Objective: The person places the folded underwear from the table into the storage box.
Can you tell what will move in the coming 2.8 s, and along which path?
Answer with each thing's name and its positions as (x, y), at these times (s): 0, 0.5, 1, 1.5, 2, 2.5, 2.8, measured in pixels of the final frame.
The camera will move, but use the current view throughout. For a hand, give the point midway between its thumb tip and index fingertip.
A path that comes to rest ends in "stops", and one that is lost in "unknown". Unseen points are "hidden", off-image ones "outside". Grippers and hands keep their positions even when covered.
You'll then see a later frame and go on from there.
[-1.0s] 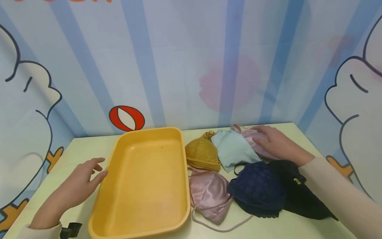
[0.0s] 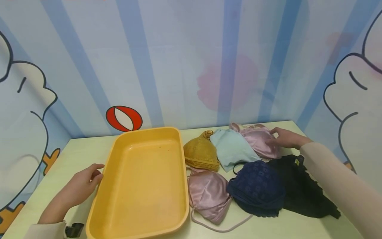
light pink satin bra with ruffled trim: (260, 141) (259, 141) (259, 138) (258, 133) (251, 117) (237, 115) (219, 115)
right hand: (261, 136) (260, 137) (259, 133) (255, 127) (253, 114) (243, 112) (232, 115)

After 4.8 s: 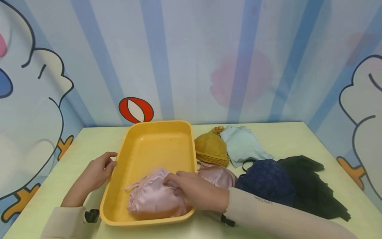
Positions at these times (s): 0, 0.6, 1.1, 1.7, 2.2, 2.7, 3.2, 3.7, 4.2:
right hand: (169, 184) (170, 182) (188, 165) (211, 143) (232, 130) (243, 130) (245, 135) stops

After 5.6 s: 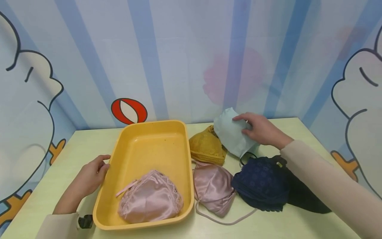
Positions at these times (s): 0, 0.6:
light blue folded bra: (235, 133) (229, 115)
right hand: (234, 125) (232, 111)

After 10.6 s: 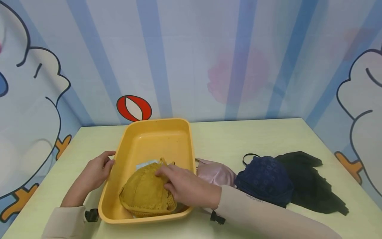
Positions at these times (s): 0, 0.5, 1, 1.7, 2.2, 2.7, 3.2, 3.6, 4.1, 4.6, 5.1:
black folded bra: (309, 181) (309, 181) (309, 181) (309, 181) (309, 181) (309, 181) (309, 181) (320, 183) (316, 182) (310, 156) (294, 135)
right hand: (162, 176) (173, 169) (202, 159) (246, 148) (277, 145) (296, 153) (293, 164) (293, 166) (291, 166) (307, 146) (293, 127)

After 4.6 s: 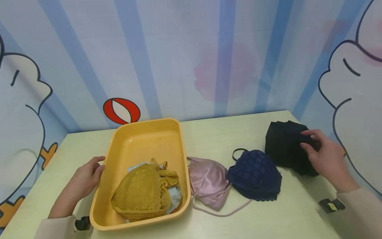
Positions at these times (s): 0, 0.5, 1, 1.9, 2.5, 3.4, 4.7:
black folded bra: (290, 147) (272, 128) (225, 129) (153, 159) (142, 192) (146, 190) (146, 190)
right hand: (293, 137) (279, 120) (236, 121) (169, 147) (148, 174) (181, 153) (255, 148)

